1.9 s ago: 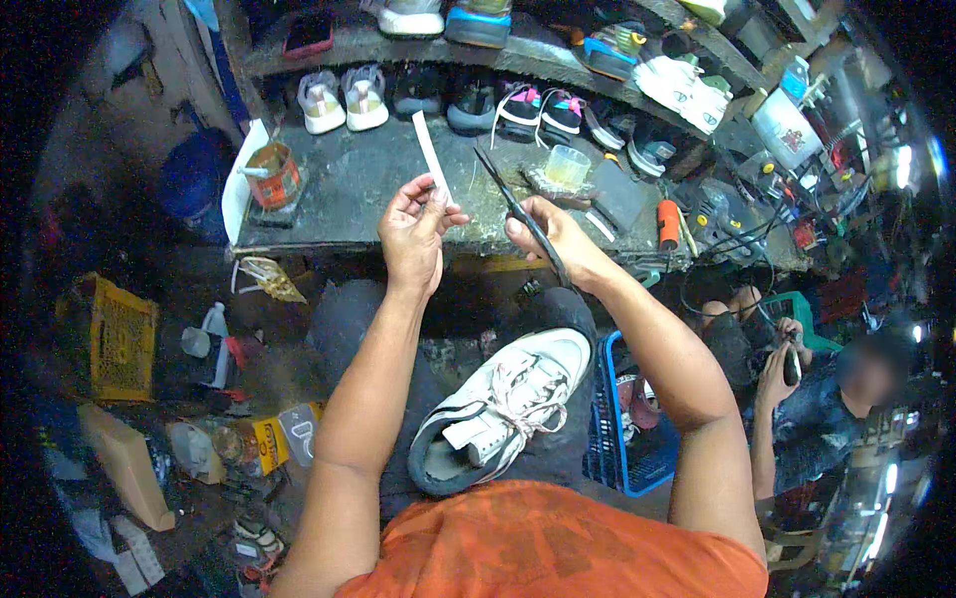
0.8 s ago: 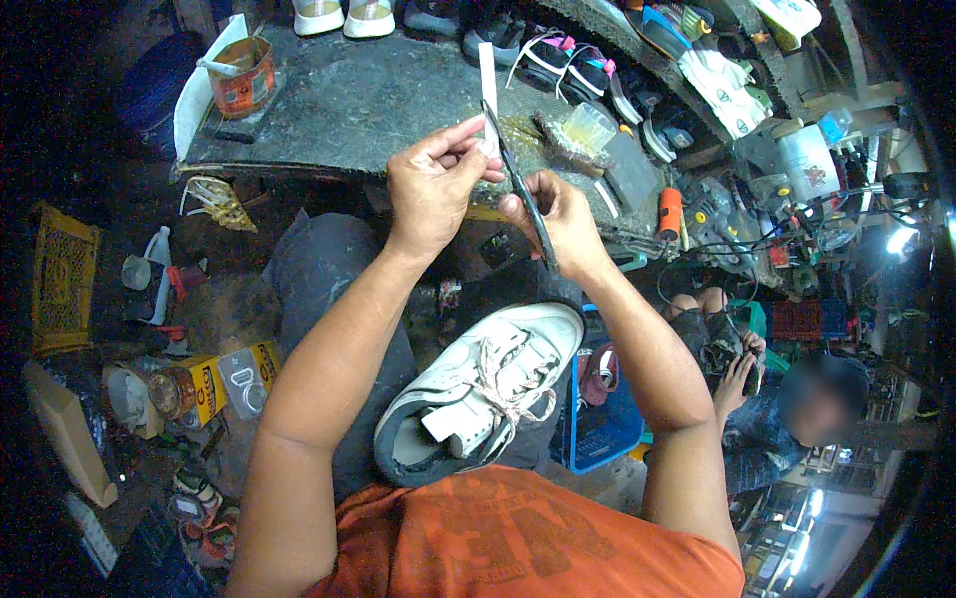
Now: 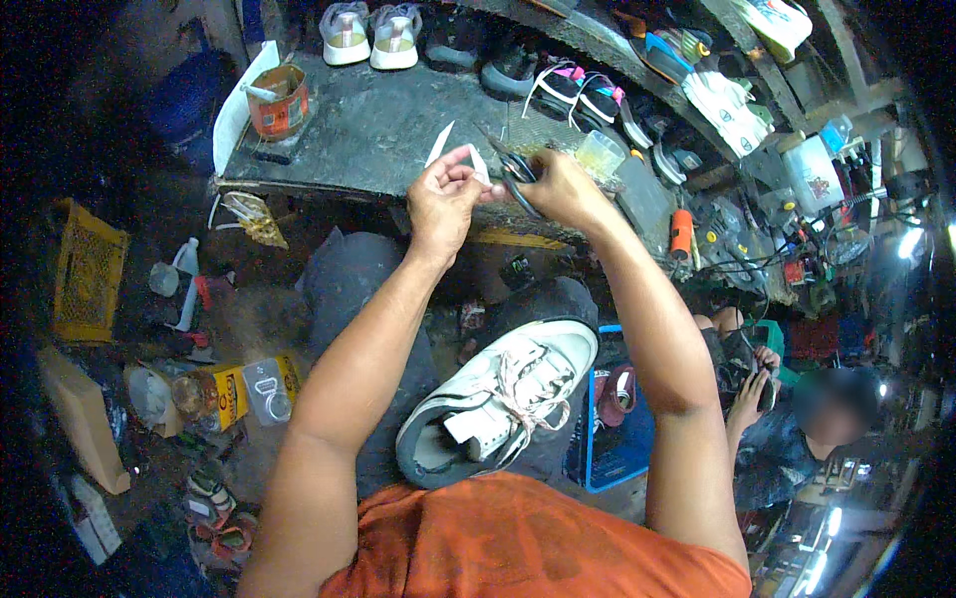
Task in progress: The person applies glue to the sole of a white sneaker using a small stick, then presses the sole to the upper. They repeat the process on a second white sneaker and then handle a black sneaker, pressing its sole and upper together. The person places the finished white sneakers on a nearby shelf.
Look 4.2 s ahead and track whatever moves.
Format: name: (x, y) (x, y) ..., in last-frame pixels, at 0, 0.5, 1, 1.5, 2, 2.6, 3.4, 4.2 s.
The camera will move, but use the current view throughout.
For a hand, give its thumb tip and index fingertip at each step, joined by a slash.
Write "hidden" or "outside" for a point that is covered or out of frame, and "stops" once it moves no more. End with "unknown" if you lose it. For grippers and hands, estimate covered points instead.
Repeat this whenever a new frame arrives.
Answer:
white sneaker: (497, 401) (497, 401) (520, 388) (501, 354) (454, 335) (456, 339) (461, 344) (496, 348)
small white pointed stick: (480, 166) (539, 210) (681, 259) (630, 137) (555, 220) (607, 176) (617, 199) (615, 193)
clear plastic glue cup on a square base: (599, 155) (599, 155) (599, 155) (599, 155) (599, 155) (587, 154) (597, 190) (597, 190)
left hand: (480, 176)/(470, 150) (530, 211)/(535, 206) (512, 347)/(505, 365) (476, 296)/(474, 314) (429, 264)/(439, 288) (441, 257)/(449, 280) (441, 265)/(451, 286) (503, 282)/(486, 304)
right hand: (498, 193)/(529, 176) (550, 219)/(549, 205) (689, 269)/(689, 254) (640, 142)/(642, 142) (566, 225)/(570, 220) (610, 181)/(609, 181) (632, 213)/(632, 203) (628, 199)/(625, 190)

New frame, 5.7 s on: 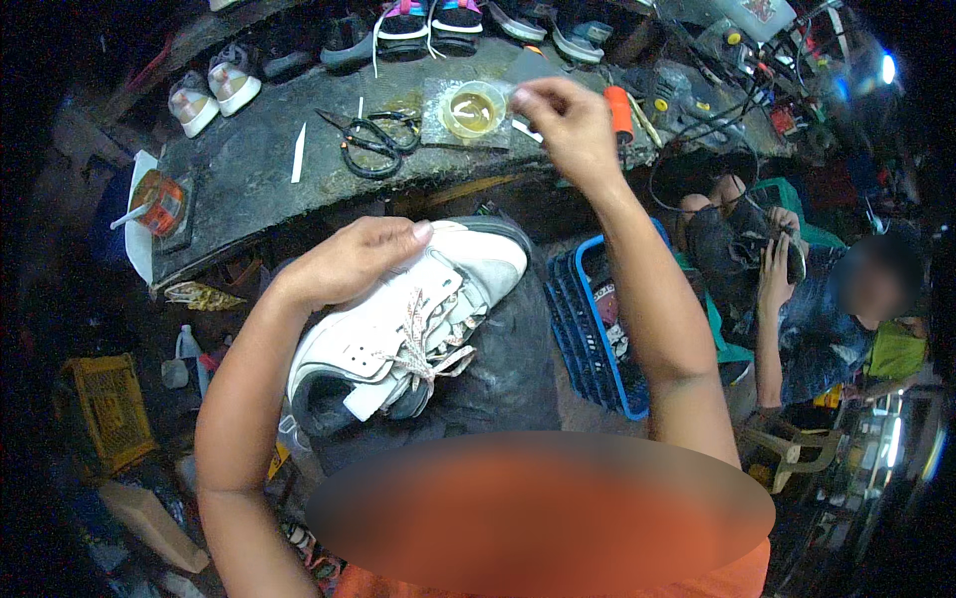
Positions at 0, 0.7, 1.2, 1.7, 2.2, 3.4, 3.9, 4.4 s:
small white pointed stick: (500, 102) (494, 111) (482, 108) (490, 106) (501, 123) (459, 239) (462, 236) (472, 236)
left hand: (432, 234)/(428, 259) (446, 260)/(427, 257) (444, 260)/(426, 256) (441, 246)/(434, 245) (443, 273)/(427, 264) (436, 265)/(424, 257) stops
right hand: (516, 95)/(515, 93) (509, 117)/(516, 114) (497, 114)/(503, 107) (522, 107)/(515, 102) (520, 125)/(518, 113) (489, 261)/(475, 242) (492, 259)/(478, 241) (495, 262)/(494, 246)

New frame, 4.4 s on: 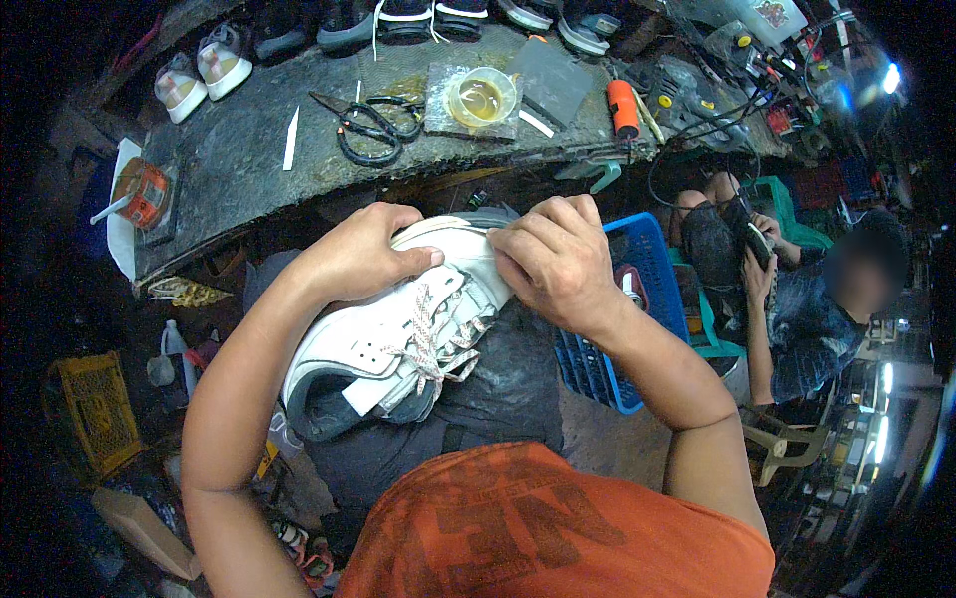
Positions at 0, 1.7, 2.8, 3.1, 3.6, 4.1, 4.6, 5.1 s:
small white pointed stick: (478, 230) (481, 96) (502, 110) (501, 135) (490, 212) (471, 213) (472, 221) (474, 223)
right hand: (501, 258)/(502, 241) (509, 106)/(504, 99) (525, 110)/(520, 111) (524, 140)/(521, 144) (526, 216)/(513, 207) (509, 230)/(495, 214) (524, 232)/(494, 218) (531, 233)/(499, 217)

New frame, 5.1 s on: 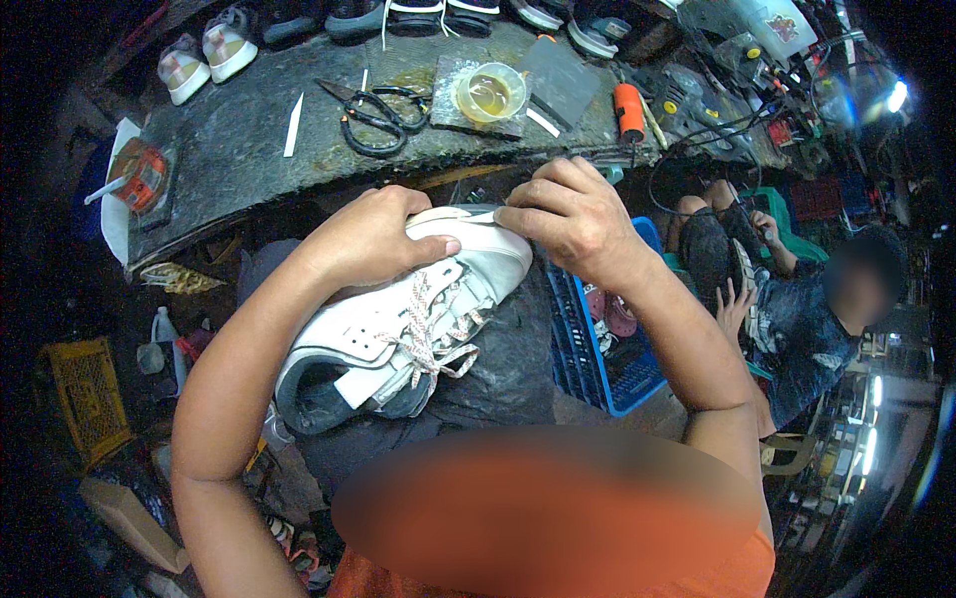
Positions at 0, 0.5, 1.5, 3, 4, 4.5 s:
white sneaker: (405, 315) (404, 315) (406, 315) (405, 316) (410, 339) (410, 338)
small white pointed stick: (478, 218) (491, 217) (487, 219) (527, 224) (572, 245) (577, 245)
left hand: (454, 252)/(423, 239) (454, 250)/(424, 239) (454, 250)/(424, 237) (453, 250)/(423, 237) (421, 310)/(404, 275) (424, 315)/(402, 276)
right hand: (534, 231)/(503, 213) (545, 229)/(518, 210) (530, 242)/(516, 223) (570, 241)/(557, 226) (580, 265)/(587, 256) (585, 266)/(591, 258)

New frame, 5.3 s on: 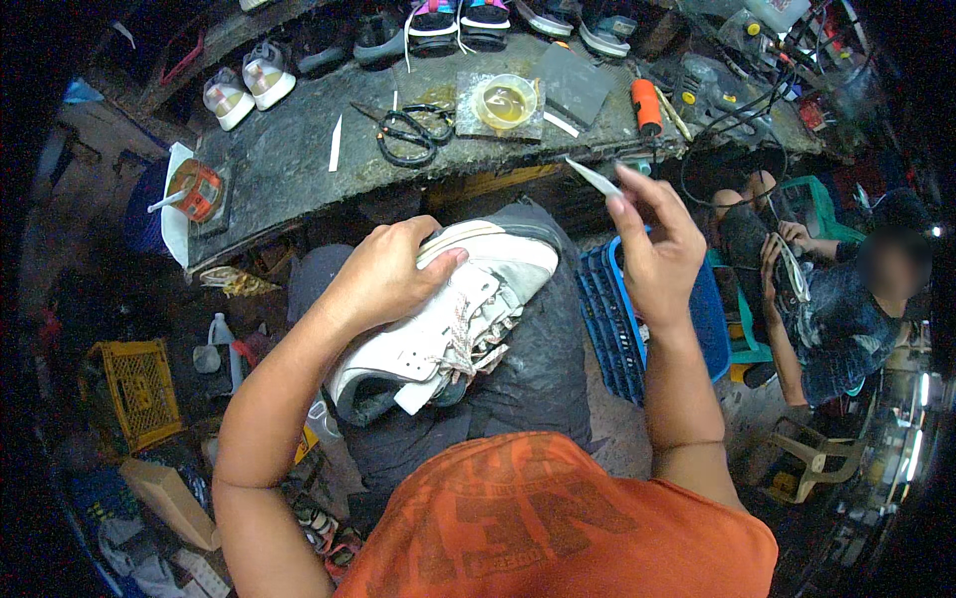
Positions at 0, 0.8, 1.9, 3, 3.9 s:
small white pointed stick: (595, 179) hidden (512, 139) (470, 221) (498, 219)
right hand: (612, 201)/(614, 177) (521, 108)/(509, 103) (540, 137)/(533, 129) (509, 229)/(480, 218) (539, 231)/(507, 217)

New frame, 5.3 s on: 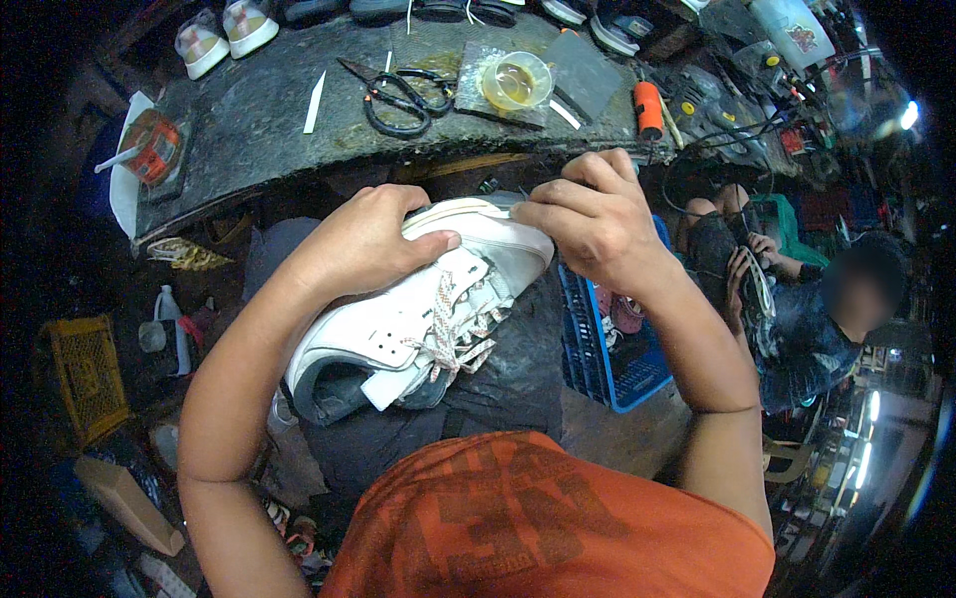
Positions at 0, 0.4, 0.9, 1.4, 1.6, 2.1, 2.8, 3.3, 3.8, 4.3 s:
white sneaker: (420, 306) (420, 307) (420, 306) (422, 306) (421, 305) (419, 307) (417, 304) (463, 250) (500, 340) (472, 333)
small white pointed stick: (503, 214) (492, 219) (502, 219) (516, 214) (481, 217) (489, 212) (526, 220) (648, 240) (588, 306) (577, 306)
left hand: (451, 245)/(418, 223) (452, 244)/(417, 225) (449, 241)/(417, 223) (450, 242)/(419, 225) (450, 243)/(419, 226) (450, 243)/(418, 225) (448, 242)/(415, 222) (428, 249)/(428, 210) (467, 354)/(459, 287) (424, 362)/(391, 305)
right hand: (554, 227)/(523, 209) (528, 247)/(509, 225) (541, 242)/(520, 223) (555, 239)/(535, 219) (523, 241)/(500, 221) (526, 233)/(505, 212) (558, 247)/(545, 223) (646, 261)/(639, 253) (591, 321)/(585, 320) (579, 326)/(577, 321)

